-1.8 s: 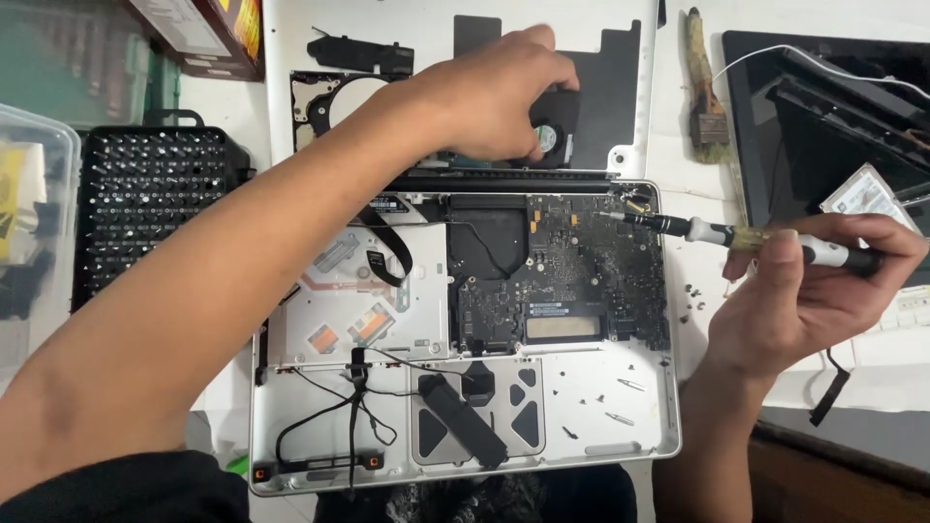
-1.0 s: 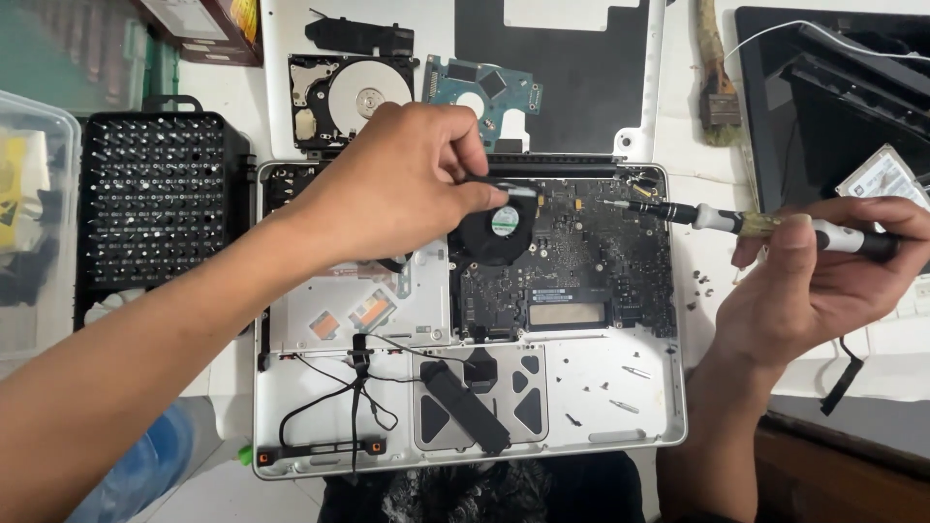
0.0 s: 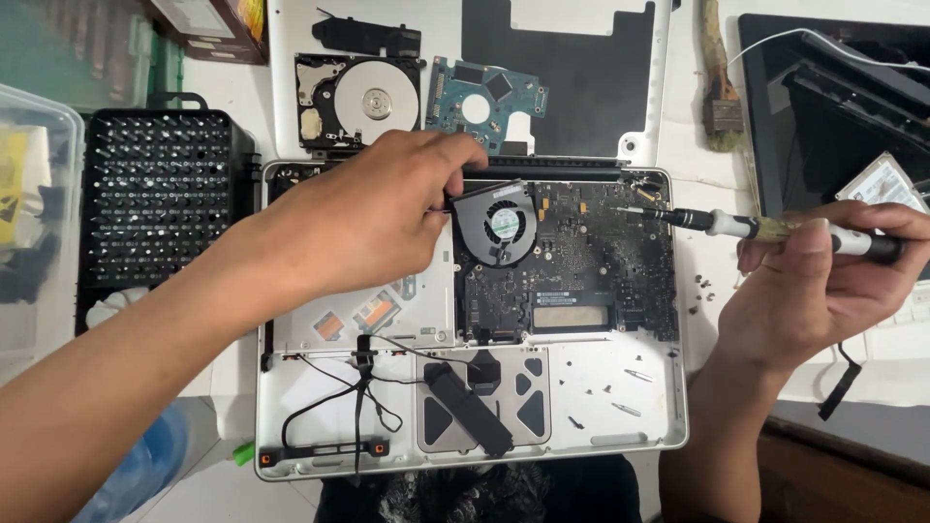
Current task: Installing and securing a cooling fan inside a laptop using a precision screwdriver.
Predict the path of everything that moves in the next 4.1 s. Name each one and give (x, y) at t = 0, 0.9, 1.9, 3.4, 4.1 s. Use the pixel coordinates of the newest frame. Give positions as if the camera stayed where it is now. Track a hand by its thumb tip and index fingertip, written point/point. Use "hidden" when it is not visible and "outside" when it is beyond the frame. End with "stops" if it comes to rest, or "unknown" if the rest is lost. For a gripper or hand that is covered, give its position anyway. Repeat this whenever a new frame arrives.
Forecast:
thin black wire: (445, 208) (471, 189) hidden hidden hidden
left hand: (427, 225)/(483, 166) (423, 208)/(484, 188) (486, 236)/(489, 179) (479, 214)/(489, 203) (505, 282)/(521, 194)

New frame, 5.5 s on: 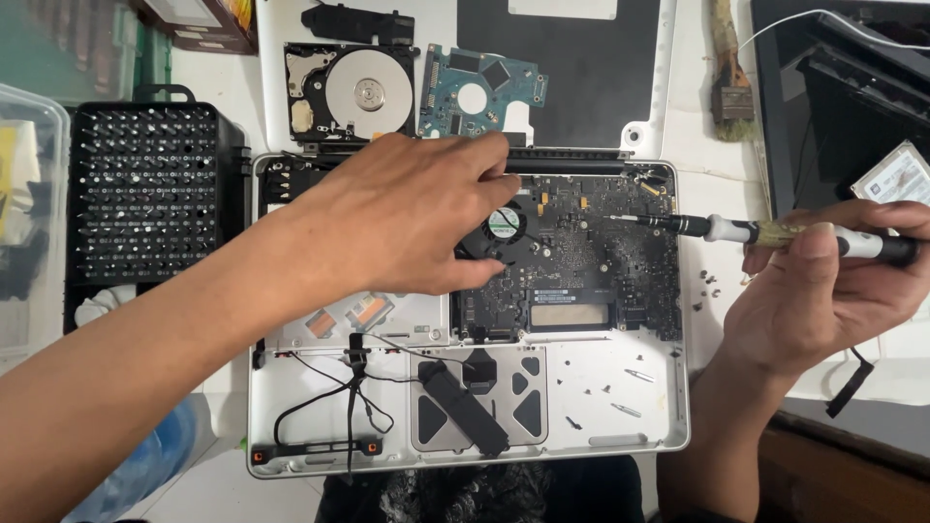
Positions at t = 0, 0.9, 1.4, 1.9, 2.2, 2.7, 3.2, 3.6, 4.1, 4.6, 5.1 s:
precision screwdriver: (767, 234) (764, 239) (766, 238) (762, 239) (760, 240) (766, 235) (684, 260) (661, 375) (625, 373) (614, 363) (614, 363)
thin black wire: hidden hidden hidden (436, 249) (447, 260) (439, 263) (427, 332) (389, 378) (378, 346) (386, 353) (377, 362)
left hand: (497, 276)/(496, 190) (498, 283)/(496, 192) (492, 272)/(489, 204) (485, 267)/(482, 202) (463, 263)/(476, 201) (480, 265)/(470, 186) (451, 371)/(433, 325) (443, 446)/(402, 367) (449, 322)/(396, 322) (456, 331)/(408, 321) (451, 311)/(412, 305)
right hand: (824, 229)/(874, 217) (822, 233)/(857, 218) (823, 233)/(859, 217) (818, 235)/(857, 215) (818, 234)/(856, 218) (826, 230)/(864, 230) (697, 263)/(767, 264) (687, 391)/(736, 398) (631, 389)/(671, 403) (663, 362)/(688, 361) (482, 285)/(480, 195)

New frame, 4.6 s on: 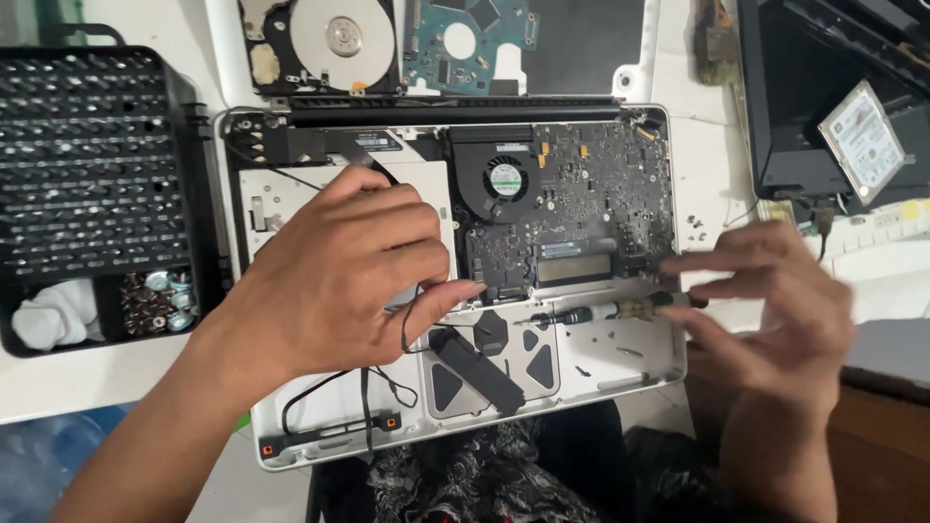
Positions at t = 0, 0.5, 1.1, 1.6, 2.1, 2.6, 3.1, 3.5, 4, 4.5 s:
thin black wire: (405, 321) (393, 332) hidden hidden hidden (457, 284) (453, 280) (442, 272) (444, 277) (448, 280)
left hand: (477, 291)/(424, 285) (468, 271)/(423, 269) (452, 266)/(466, 200) (436, 240)/(463, 229) (434, 223)/(444, 228) (418, 240)/(444, 225) (423, 241)/(438, 224) (433, 228)/(421, 223) (432, 232)/(423, 226) (423, 246)/(423, 230)
right hand: (669, 301)/(693, 298) (495, 241)/(489, 145) (500, 237)/(491, 141) (502, 231)/(485, 138) (518, 220)/(494, 112) (516, 226)/(473, 124) (515, 228)/(472, 137) stops

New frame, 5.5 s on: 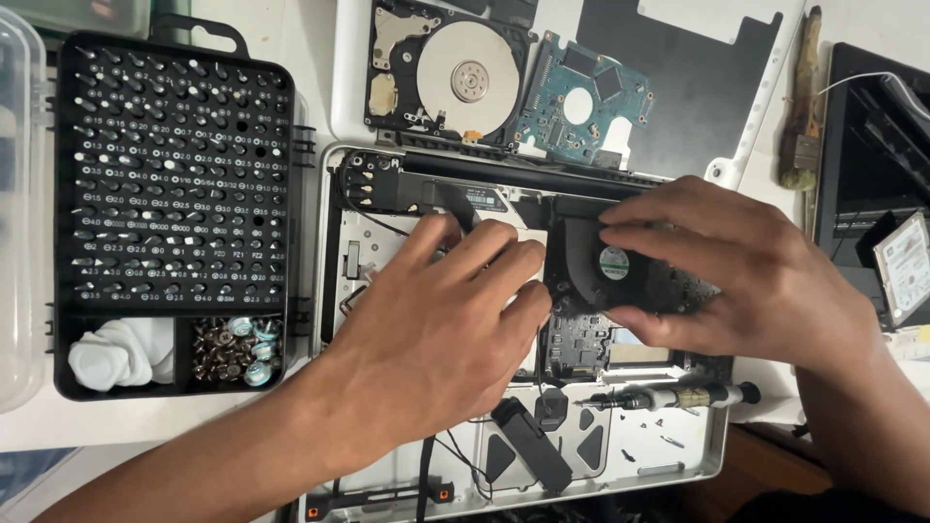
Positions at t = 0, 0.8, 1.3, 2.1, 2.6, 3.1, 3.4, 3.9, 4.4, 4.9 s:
thin black wire: (536, 356) (536, 355) (535, 353) (542, 355) (539, 364) (530, 381) (530, 380) (541, 375) hidden hidden
left hand: (509, 319)/(517, 299) (508, 323)/(523, 290) (518, 314)/(518, 295) (539, 317)/(525, 298) (553, 384)/(547, 291) (545, 395)/(546, 310) (546, 398)/(549, 305) (553, 401)/(565, 305) (578, 445)/(587, 346) (575, 315)/(583, 188)
right hand: (610, 321)/(610, 242) (601, 295)/(566, 254) (593, 304)/(573, 268) (609, 318)/(600, 248) (616, 309)/(605, 244) (627, 304)/(613, 235) (645, 290)/(617, 228) (645, 266)/(625, 217) (606, 328)/(624, 219) (614, 318)/(637, 220)

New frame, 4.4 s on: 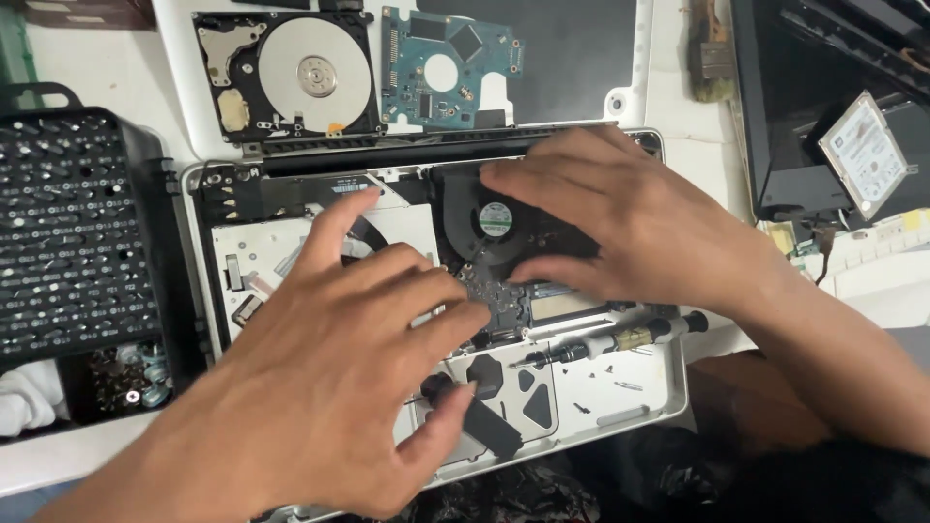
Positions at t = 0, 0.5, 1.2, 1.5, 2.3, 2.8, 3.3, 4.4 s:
left hand: (474, 407)/(484, 309) (482, 282)/(457, 153) (499, 271)/(464, 179) (497, 269)/(465, 195) (500, 280)/(468, 197) (494, 259)/(491, 209) (492, 270)/(495, 216) (500, 250)/(498, 197)
right hand: (514, 288)/(491, 175) (517, 276)/(514, 173) (529, 268)/(517, 163) (534, 261)/(524, 180) (532, 253)/(536, 175) (539, 250)/(542, 187) (540, 242)/(543, 188) (529, 259)/(528, 166)

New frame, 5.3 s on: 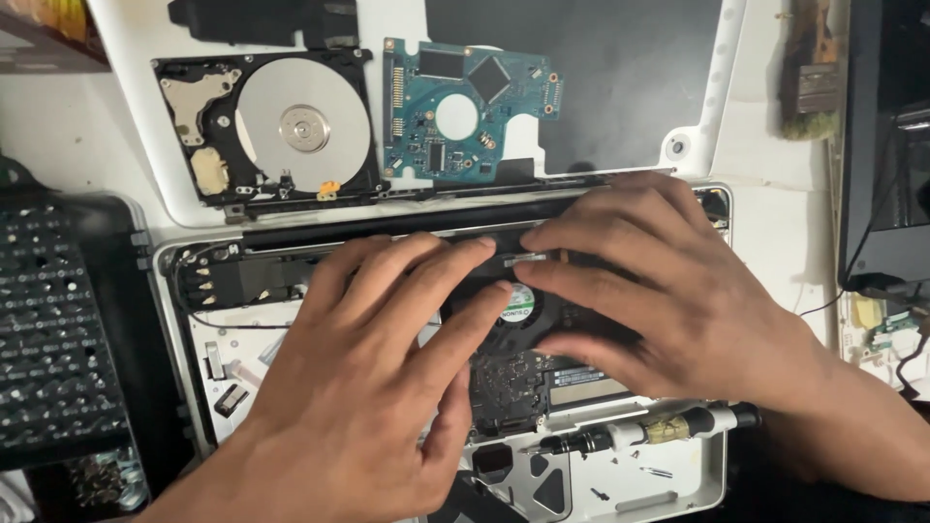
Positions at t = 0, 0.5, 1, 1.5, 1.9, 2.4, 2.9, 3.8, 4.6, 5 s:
black laptop cooling fan: (511, 302) (504, 301) (519, 305) (525, 312) (507, 309) (515, 270) (506, 297) (489, 303) (489, 295) (497, 290)
left hand: (464, 377)/(504, 290) (447, 366)/(486, 286) (460, 358)/(493, 286) (483, 357)/(481, 290) (493, 383)/(463, 230) (499, 380)/(465, 222) (467, 357)/(464, 313) (433, 351)/(437, 253) (463, 366)/(474, 290) (456, 390)/(487, 318)
right hand: (533, 355)/(523, 270) (531, 353)/(523, 275) (539, 383)/(567, 265) (569, 372)/(630, 259) (513, 383)/(542, 236) (560, 299)/(565, 243) (564, 300)/(574, 299) (510, 369)/(511, 288) (548, 371)/(547, 324) (663, 382)/(664, 345)

